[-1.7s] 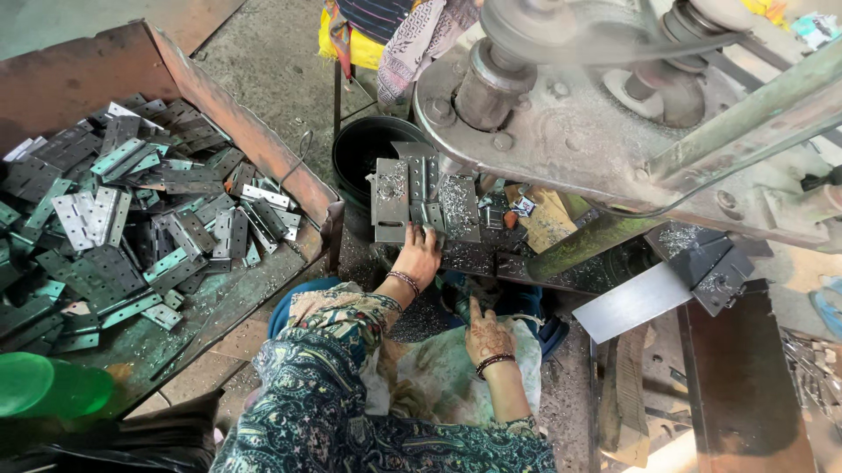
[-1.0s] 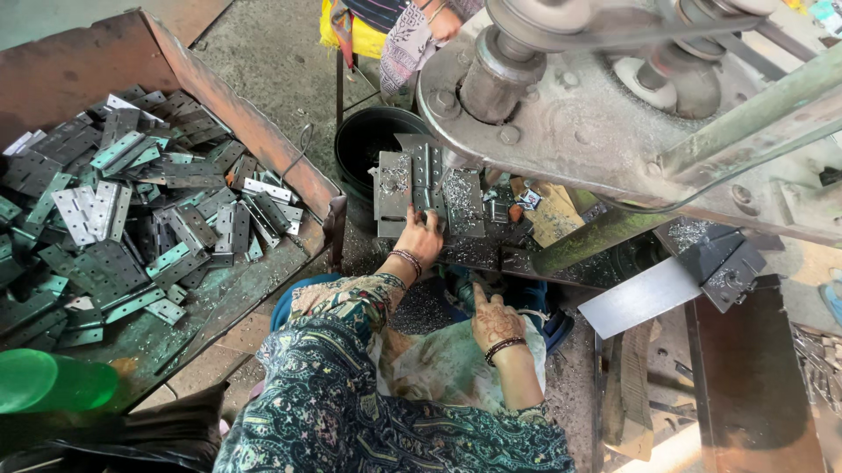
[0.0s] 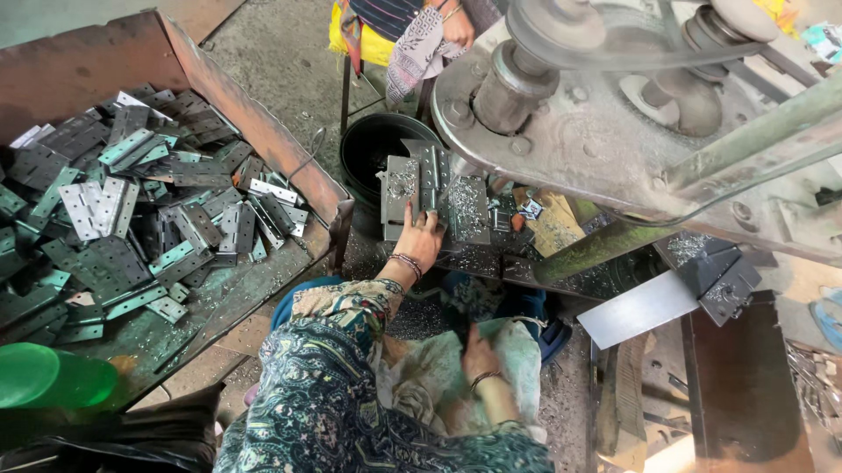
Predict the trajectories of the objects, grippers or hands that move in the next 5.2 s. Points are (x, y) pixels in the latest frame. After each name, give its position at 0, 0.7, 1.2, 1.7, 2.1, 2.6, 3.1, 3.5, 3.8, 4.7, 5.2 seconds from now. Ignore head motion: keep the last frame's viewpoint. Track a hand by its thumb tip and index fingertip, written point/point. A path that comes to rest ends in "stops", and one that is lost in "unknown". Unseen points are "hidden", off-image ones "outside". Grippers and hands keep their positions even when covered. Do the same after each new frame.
steel hinge with holes: (432, 202) (431, 195) (430, 185) (429, 188) (429, 187) (432, 188) (435, 181) (431, 223) (431, 235) (437, 228) (436, 217)
dark drill press lever handle: (467, 335) (465, 336) (477, 309) (459, 323) (461, 338) (464, 328) (458, 329) (469, 316) (469, 318) (471, 312) (472, 309)
left hand: (436, 238)/(438, 224) (433, 223)/(429, 215) (424, 215)/(422, 208) (420, 226)/(420, 210) (419, 217)/(422, 201) (423, 218)/(424, 202) (424, 215)/(425, 201) (428, 255)/(423, 246) (419, 263)/(425, 244) (414, 227)/(419, 202) (433, 247)/(428, 238)
right hand: (465, 348)/(475, 316) (458, 349)/(473, 320) (473, 344)/(483, 313) (458, 349)/(473, 320) (457, 350)/(470, 332) (460, 345)/(476, 337) (457, 344)/(474, 332) (461, 336)/(478, 325) (460, 336)/(479, 322) (452, 262)/(448, 248) (464, 323)/(480, 298)

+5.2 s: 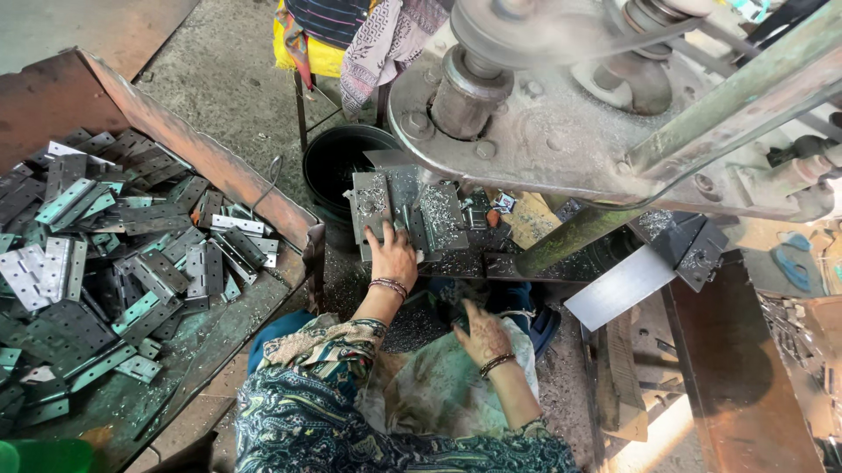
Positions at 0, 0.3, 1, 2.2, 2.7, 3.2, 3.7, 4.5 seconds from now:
steel hinge with holes: (409, 225) (406, 221) (406, 219) (404, 193) stops
dark drill press lever handle: (459, 311) (451, 330) (449, 335) (454, 331) (458, 321) (460, 312) (470, 297) (466, 306)
left hand: (411, 256)/(405, 247) (409, 252)/(403, 245) (406, 250)/(397, 242) (409, 227)/(403, 213) (410, 228)/(402, 214) (379, 215)/(373, 199) (208, 297)/(189, 291) (159, 258)/(114, 244)
right hand: (454, 327)/(465, 299) (448, 345)/(461, 327) (445, 353)/(459, 326) (448, 347)/(461, 321) (453, 340)/(468, 318) (459, 331)/(471, 305) (474, 317)/(484, 296) (470, 327)/(481, 304)

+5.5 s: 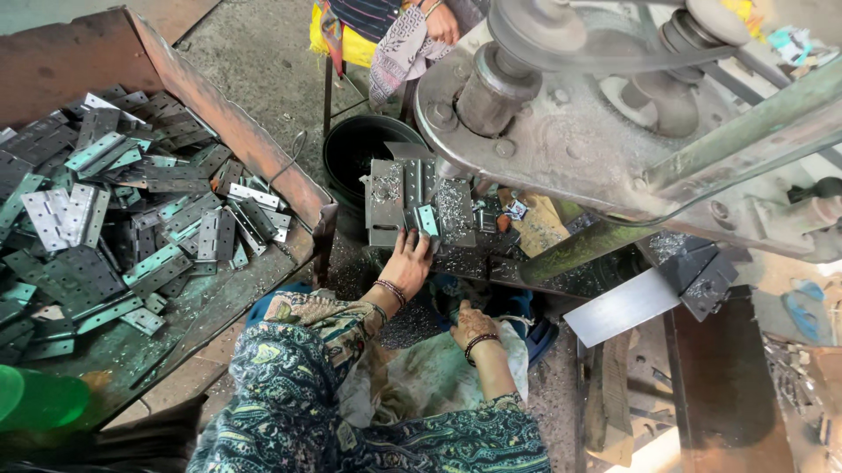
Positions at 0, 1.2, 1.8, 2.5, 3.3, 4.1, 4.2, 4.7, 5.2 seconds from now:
dark drill press lever handle: (457, 309) hidden hidden (459, 304) (461, 306) (457, 310) (454, 334) (460, 298) (447, 336)
left hand: (425, 264)/(432, 238) (404, 268)/(411, 244) (411, 259)/(410, 238) (423, 242)/(413, 241) stops
right hand: (450, 327)/(466, 309) (425, 293)/(436, 242) (434, 293)/(448, 239) (456, 329)/(470, 298) (453, 329)/(469, 314) (450, 330)/(465, 313) (445, 339)/(463, 321) (453, 321)/(469, 305) (435, 343)/(453, 316)

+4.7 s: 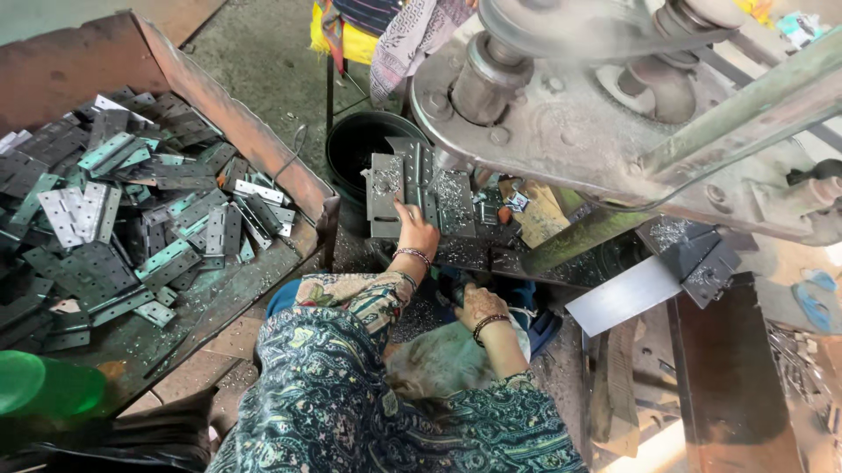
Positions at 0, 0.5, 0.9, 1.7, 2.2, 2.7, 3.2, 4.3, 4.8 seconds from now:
steel hinge with holes: (421, 205) (420, 200) (420, 199) (423, 194) (424, 191) (420, 194) (421, 192) (423, 188) (419, 225)
dark drill press lever handle: (463, 289) (451, 327) (460, 301) (462, 293) (456, 324) (454, 326) (461, 309) (461, 293) (457, 287)
left hand: (430, 237)/(422, 230) (428, 234)/(419, 229) (418, 228)/(411, 219) (428, 229)/(418, 225) (431, 226)/(421, 222) (420, 229)/(414, 224) (426, 225)/(415, 220) (421, 217)/(417, 210) (407, 263)/(408, 256)
right hand: (456, 312)/(472, 296) (439, 334)/(456, 307) (457, 318)/(472, 303) (461, 314)/(475, 294) (450, 338)/(463, 312) (447, 337)/(460, 319) (456, 328)/(468, 310) (456, 312)/(472, 292) (447, 307)/(460, 295)

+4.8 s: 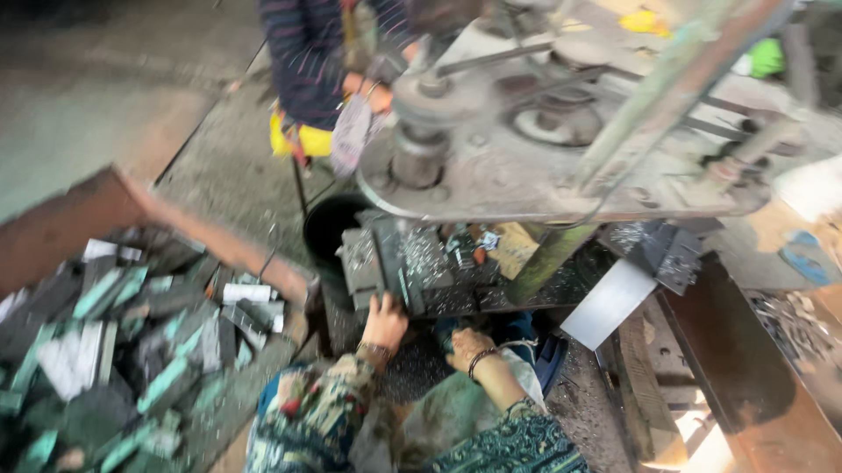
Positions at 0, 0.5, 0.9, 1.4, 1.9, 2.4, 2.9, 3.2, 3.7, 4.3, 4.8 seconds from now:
steel hinge with holes: (401, 288) (404, 296) (408, 296) (409, 297) (395, 283) (395, 270) (396, 266) (395, 265) (395, 262) (393, 254) (395, 255)
dark drill press lever handle: (451, 338) hidden hidden hidden (452, 343) (462, 358) (466, 378) (466, 365) (467, 375) (467, 367) (460, 384)
left hand: (398, 327)/(398, 319) (383, 312)/(392, 298) (383, 310)/(390, 294) (388, 307)/(392, 293) (398, 315)/(392, 304) (397, 293)/(392, 291) (401, 295)/(395, 293) (394, 290)/(391, 286) (403, 302)/(397, 290) (400, 293)/(392, 283) (405, 296)/(396, 288)
right hand: (447, 359)/(457, 345) (415, 310)/(417, 287) (412, 303)/(419, 292) (412, 303)/(421, 294) (450, 356)/(454, 329) (464, 373)/(477, 351) (466, 397)/(479, 378) (471, 387)/(480, 366) (470, 393)/(479, 368) (471, 387)/(478, 360) (466, 402)/(472, 379)

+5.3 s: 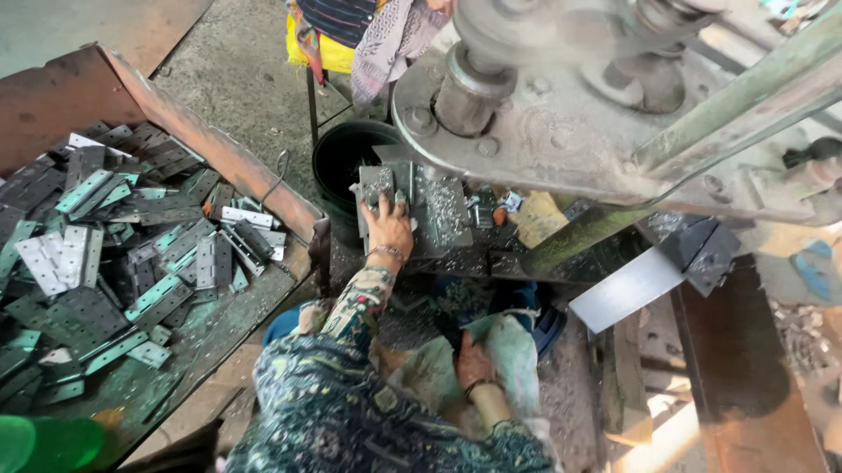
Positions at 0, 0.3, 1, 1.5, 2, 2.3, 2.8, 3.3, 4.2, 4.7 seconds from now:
steel hinge with holes: (410, 185) (411, 184) (413, 209) (413, 206) (414, 226) (414, 239) (412, 222) (434, 233) (413, 217) (413, 206)
dark drill press lever handle: (457, 336) (460, 334) (467, 315) (465, 311) (459, 312) (456, 317) (473, 336) (473, 336) (463, 331) (469, 317)
left hand: (407, 226)/(404, 215) (406, 219)/(406, 198) (410, 249)/(407, 234) (414, 246)/(408, 237) (415, 263)/(406, 260) (408, 273)/(407, 255) (393, 240)/(390, 227) (389, 233)/(385, 213) (416, 247)/(409, 240) (413, 237)/(409, 228)
right hand: (453, 352)/(465, 326) (460, 350)/(471, 327) (475, 329)/(478, 297) (469, 323)/(479, 293) (462, 330)/(474, 321) (455, 332)/(472, 324) (449, 268)/(453, 252) (456, 248)/(459, 235) (461, 346)/(475, 322) (473, 340)/(485, 320)

